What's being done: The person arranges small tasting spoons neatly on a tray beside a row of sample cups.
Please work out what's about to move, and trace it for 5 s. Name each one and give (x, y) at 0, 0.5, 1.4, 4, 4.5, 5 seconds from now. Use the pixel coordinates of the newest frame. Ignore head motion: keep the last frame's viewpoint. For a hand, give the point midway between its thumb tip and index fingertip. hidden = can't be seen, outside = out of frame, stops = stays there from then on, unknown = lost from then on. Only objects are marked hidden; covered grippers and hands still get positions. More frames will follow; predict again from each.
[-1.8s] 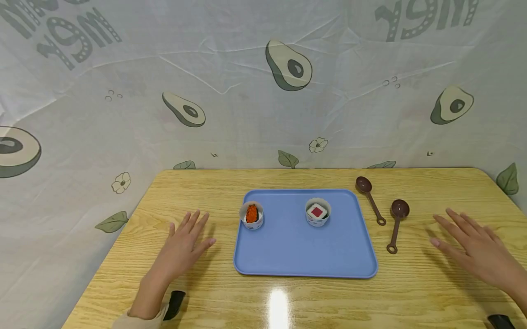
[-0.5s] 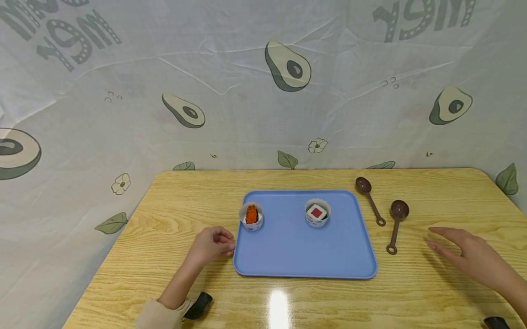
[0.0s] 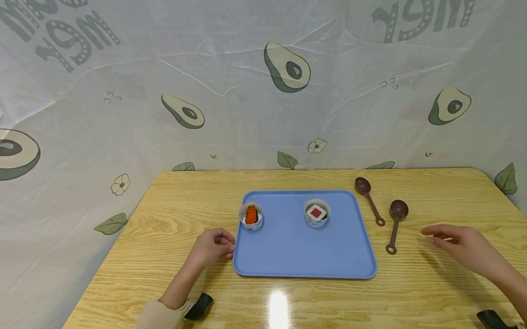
dark brown spoon: (395, 226) (395, 226) (395, 225) (379, 211) (358, 211) (344, 215)
right hand: (417, 234) (406, 228) (389, 226) (375, 211) (355, 211) (340, 215)

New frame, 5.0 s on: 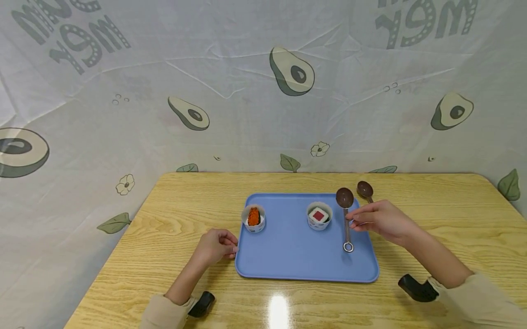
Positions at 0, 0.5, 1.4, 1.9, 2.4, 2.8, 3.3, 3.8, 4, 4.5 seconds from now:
dark brown spoon: (346, 218) (335, 219) (309, 224) (296, 227) (286, 229) (284, 235) stops
right hand: (343, 218) (332, 219) (307, 222) (293, 225) (283, 227) (280, 231) (280, 234) (283, 233) (284, 232) (288, 227)

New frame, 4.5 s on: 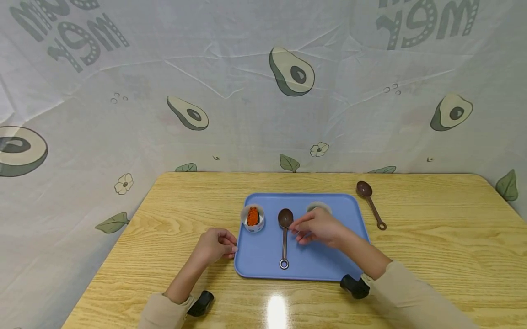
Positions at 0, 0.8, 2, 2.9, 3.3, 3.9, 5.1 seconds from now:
right hand: (288, 227) (317, 204) (362, 188) (368, 192) (370, 197) (368, 199) (365, 202)

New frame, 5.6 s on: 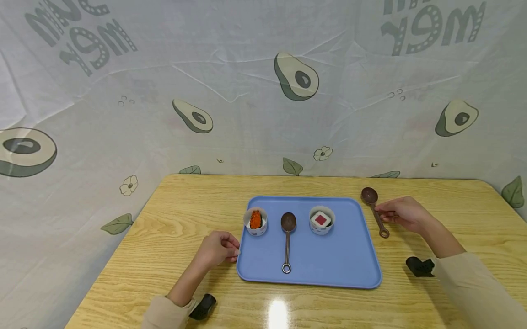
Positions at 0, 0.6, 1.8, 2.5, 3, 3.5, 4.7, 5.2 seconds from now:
dark brown spoon: (375, 211) (377, 210) (373, 210) (362, 223) (356, 233) (352, 237) stops
right hand: (369, 208) (371, 207) (368, 208) (358, 221) (351, 231) (348, 235) stops

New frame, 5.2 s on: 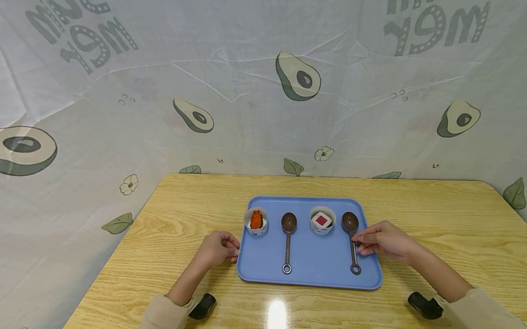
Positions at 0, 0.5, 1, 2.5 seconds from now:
right hand: (348, 239) (353, 239) (364, 234) (399, 218)

